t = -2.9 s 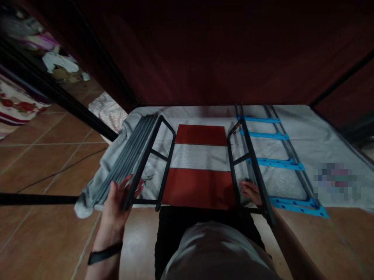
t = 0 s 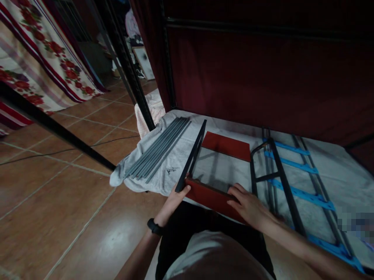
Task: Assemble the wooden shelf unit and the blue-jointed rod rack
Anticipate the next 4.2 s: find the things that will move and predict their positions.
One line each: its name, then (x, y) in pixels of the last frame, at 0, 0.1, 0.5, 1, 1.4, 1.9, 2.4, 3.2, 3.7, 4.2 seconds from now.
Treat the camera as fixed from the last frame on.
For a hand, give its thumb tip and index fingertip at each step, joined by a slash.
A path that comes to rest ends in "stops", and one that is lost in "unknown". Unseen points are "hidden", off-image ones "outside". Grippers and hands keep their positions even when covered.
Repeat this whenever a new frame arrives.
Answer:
long red-brown wooden board: (219, 201) (222, 205) (226, 209) (229, 211) (232, 211) (228, 211) (225, 211) (219, 211) (223, 210) (227, 210)
small metal screw: hidden hidden hidden hidden hidden hidden (165, 177) (173, 185) (175, 186) (177, 185)
left hand: (190, 184)/(189, 175) (193, 188)/(190, 175) (194, 196)/(190, 180) (195, 195)/(191, 184) (186, 198)/(187, 186) (173, 174)/(175, 173) (165, 174)/(167, 175) (172, 182)/(175, 183) (175, 183)/(178, 184) (177, 184)/(180, 181)
right hand: (231, 199)/(227, 198) (231, 203)/(226, 201) (230, 209)/(226, 208) (208, 204)/(201, 189) (193, 193)/(180, 182) (192, 195)/(180, 181) (191, 196)/(180, 181) (192, 195)/(183, 179) (191, 195)/(185, 188) (189, 193)/(182, 188)

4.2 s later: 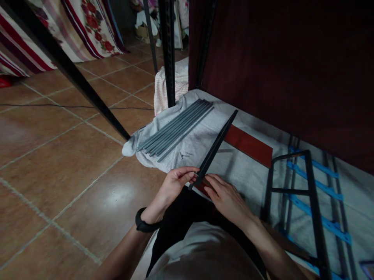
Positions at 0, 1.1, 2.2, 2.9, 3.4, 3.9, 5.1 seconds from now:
long red-brown wooden board: (248, 218) (262, 226) stops

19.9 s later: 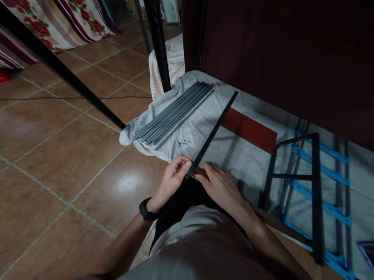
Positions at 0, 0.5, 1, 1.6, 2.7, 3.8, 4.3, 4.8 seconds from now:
long red-brown wooden board: (251, 208) (251, 207) (251, 207) (252, 207) (252, 207) (251, 205) (247, 197) (296, 218)
left hand: (192, 163)/(191, 167) (191, 164)/(190, 167) (190, 164)/(190, 169) (192, 164)/(189, 170) (192, 162)/(186, 171) (180, 147)/(179, 145) (180, 144)/(178, 146) (268, 215)/(264, 208)
right hand: (198, 175)/(199, 175) (198, 175)/(199, 176) (198, 175)/(198, 175) (198, 175)/(198, 175) (198, 175)/(197, 174) (230, 192)/(225, 177) (245, 207)/(238, 194) (314, 245)/(298, 213)

